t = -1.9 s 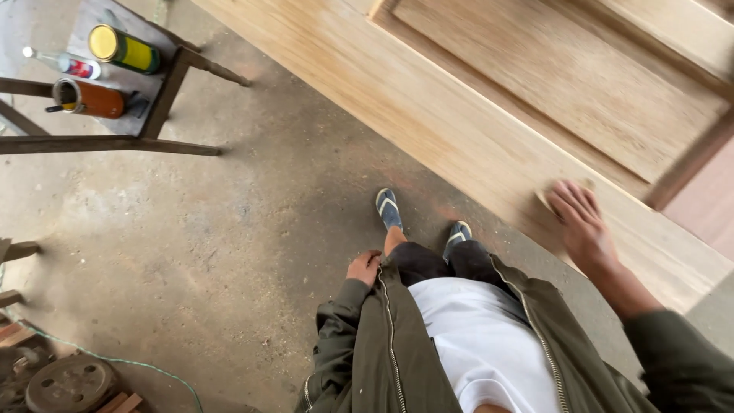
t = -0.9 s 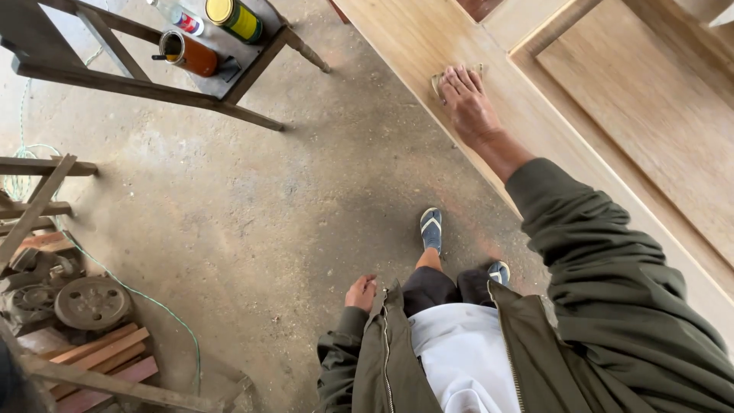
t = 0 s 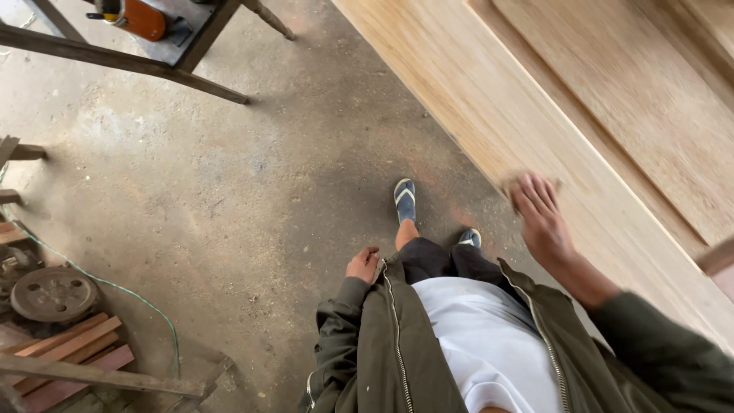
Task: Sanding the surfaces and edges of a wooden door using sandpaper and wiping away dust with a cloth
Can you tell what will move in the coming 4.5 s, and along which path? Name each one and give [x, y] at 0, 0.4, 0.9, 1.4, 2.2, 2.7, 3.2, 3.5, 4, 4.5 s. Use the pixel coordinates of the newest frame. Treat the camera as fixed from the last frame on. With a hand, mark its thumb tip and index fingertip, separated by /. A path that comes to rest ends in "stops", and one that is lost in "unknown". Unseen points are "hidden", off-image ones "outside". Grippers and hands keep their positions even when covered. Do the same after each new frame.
folded piece of sandpaper: [530, 189] [403, 49] [550, 226] [516, 197] [482, 141] [601, 239] [436, 44] [510, 111] [640, 228] [447, 18]
left hand: [374, 256]/[375, 251] [340, 256]/[341, 251] [386, 258]/[387, 252] [376, 256]/[377, 250] [376, 242]/[363, 224] [431, 246]/[419, 224] [381, 228]/[368, 213] [430, 191]/[423, 173] [550, 191]/[555, 153] [439, 76]/[415, 49]
right hand: [526, 204]/[510, 189] [403, 67]/[391, 57] [554, 246]/[532, 226] [518, 215]/[499, 196] [474, 158]/[469, 141] [591, 254]/[584, 232] [434, 60]/[422, 48] [504, 128]/[496, 115] [647, 248]/[626, 225] [444, 37]/[436, 24]

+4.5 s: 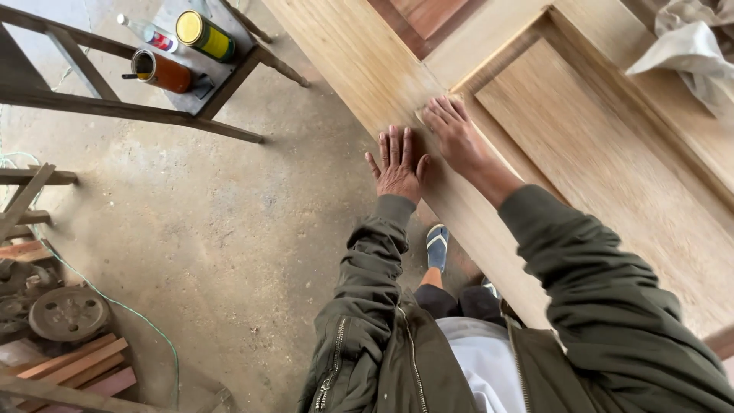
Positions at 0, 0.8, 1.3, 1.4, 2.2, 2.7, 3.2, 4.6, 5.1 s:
folded piece of sandpaper: [437, 111] [534, 276] [389, 135] [392, 145] [625, 397] [494, 186] outside outside [541, 273]
left hand: [430, 158]/[409, 131] [491, 290]/[462, 249] [399, 267]/[368, 249] [403, 270]/[372, 251] [557, 310]/[560, 278] [487, 245]/[466, 210] outside/[594, 371] outside outside
right hand: [434, 127]/[427, 115] [528, 293]/[517, 274] [387, 150]/[374, 138] [396, 160]/[380, 149] [606, 409]/[609, 389] [493, 204]/[479, 186] outside outside [541, 288]/[528, 280]

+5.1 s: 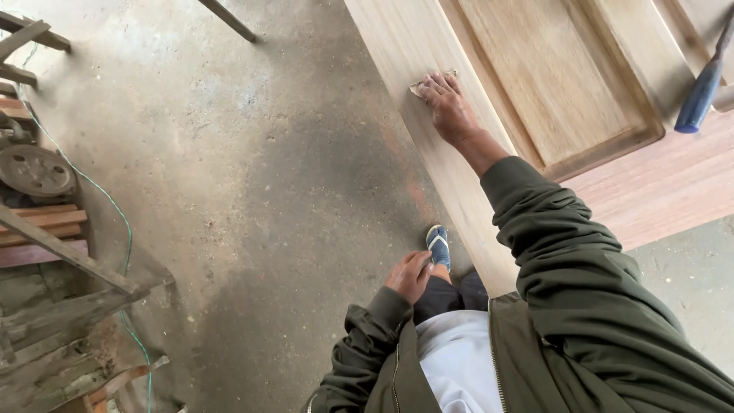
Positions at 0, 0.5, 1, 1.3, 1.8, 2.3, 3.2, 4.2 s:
folded piece of sandpaper: [431, 84] [538, 228] [460, 98] [512, 198] [466, 204] [472, 265] [521, 218] [513, 269]
left hand: [431, 264]/[430, 249] [515, 257]/[491, 217] [520, 251]/[482, 210] [536, 266]/[490, 230] [513, 296]/[473, 267] [478, 294]/[466, 274] [550, 271]/[485, 256] [420, 303]/[400, 297]
right hand: [429, 101]/[420, 92] [540, 245]/[524, 228] [462, 109]/[450, 101] [515, 215]/[501, 201] [478, 218]/[458, 209] [478, 282]/[464, 271] [528, 236]/[514, 223] [518, 280]/[498, 269]

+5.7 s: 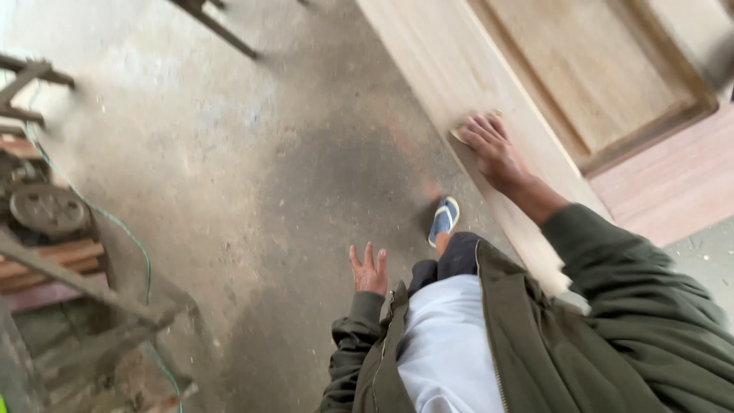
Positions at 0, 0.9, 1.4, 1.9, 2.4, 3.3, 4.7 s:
folded piece of sandpaper: [474, 128] [656, 142] [669, 170] [659, 160] [594, 101] outside [487, 33]
left hand: [384, 250]/[370, 244] [562, 199]/[584, 175] [572, 147]/[583, 128] [561, 176]/[596, 153] [499, 80]/[527, 57] outside [473, 40]/[470, 34]
right hand: [469, 141]/[460, 133] [657, 149]/[659, 139] [672, 178]/[676, 166] [662, 166]/[662, 158] [590, 111]/[595, 97] outside [468, 49]/[487, 20]

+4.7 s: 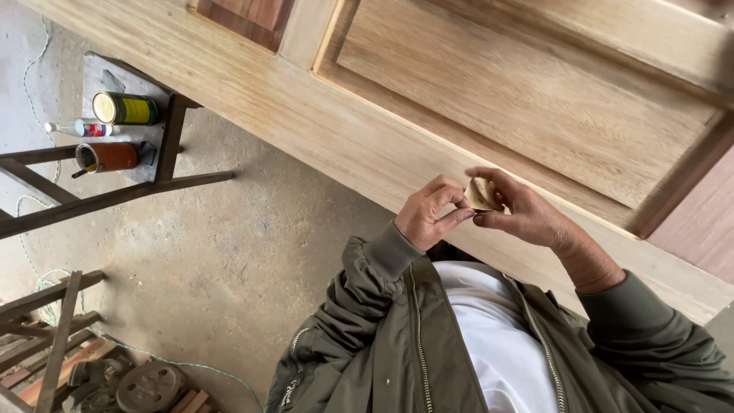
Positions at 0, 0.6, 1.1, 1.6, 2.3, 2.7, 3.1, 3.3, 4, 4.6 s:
folded piece of sandpaper: [482, 195] [505, 197] [496, 191] [498, 186] [514, 167] [496, 159] [448, 131] [476, 146] [318, 63] [346, 80]
left hand: [472, 210]/[466, 205] [486, 202]/[482, 197] [490, 191]/[480, 188] [487, 188]/[482, 182] [384, 142]/[363, 118] [385, 139]/[363, 114] [383, 142]/[360, 114] [344, 130]/[315, 109] stops
right hand: [473, 224]/[471, 173] [484, 214]/[490, 175] [482, 201]/[479, 195] [487, 197]/[482, 191] [513, 168]/[511, 165] [496, 162]/[495, 157] [446, 139]/[448, 134] [471, 150]/[471, 143] [322, 67]/[332, 70] [345, 77]/[351, 87]

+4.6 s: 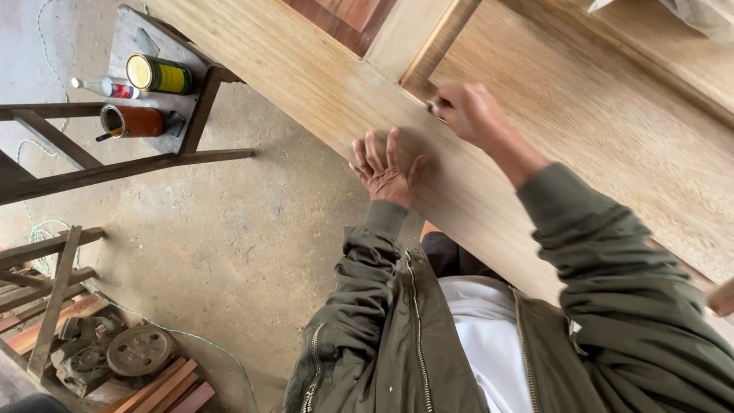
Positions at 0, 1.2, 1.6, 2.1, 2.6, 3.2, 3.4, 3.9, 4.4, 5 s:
folded piece of sandpaper: [436, 107] [410, 98] [412, 96] [461, 129] [448, 119] [496, 159] [525, 179] [655, 274] [700, 296] [706, 300]
right hand: [436, 104]/[440, 115] [412, 101]/[412, 100] [409, 104]/[413, 104] [454, 128]/[458, 132] [444, 121]/[447, 124] [498, 163]/[497, 157] [525, 185]/[524, 180] [656, 272]/[649, 269] [699, 292]/[690, 301] [700, 291]/[705, 313]

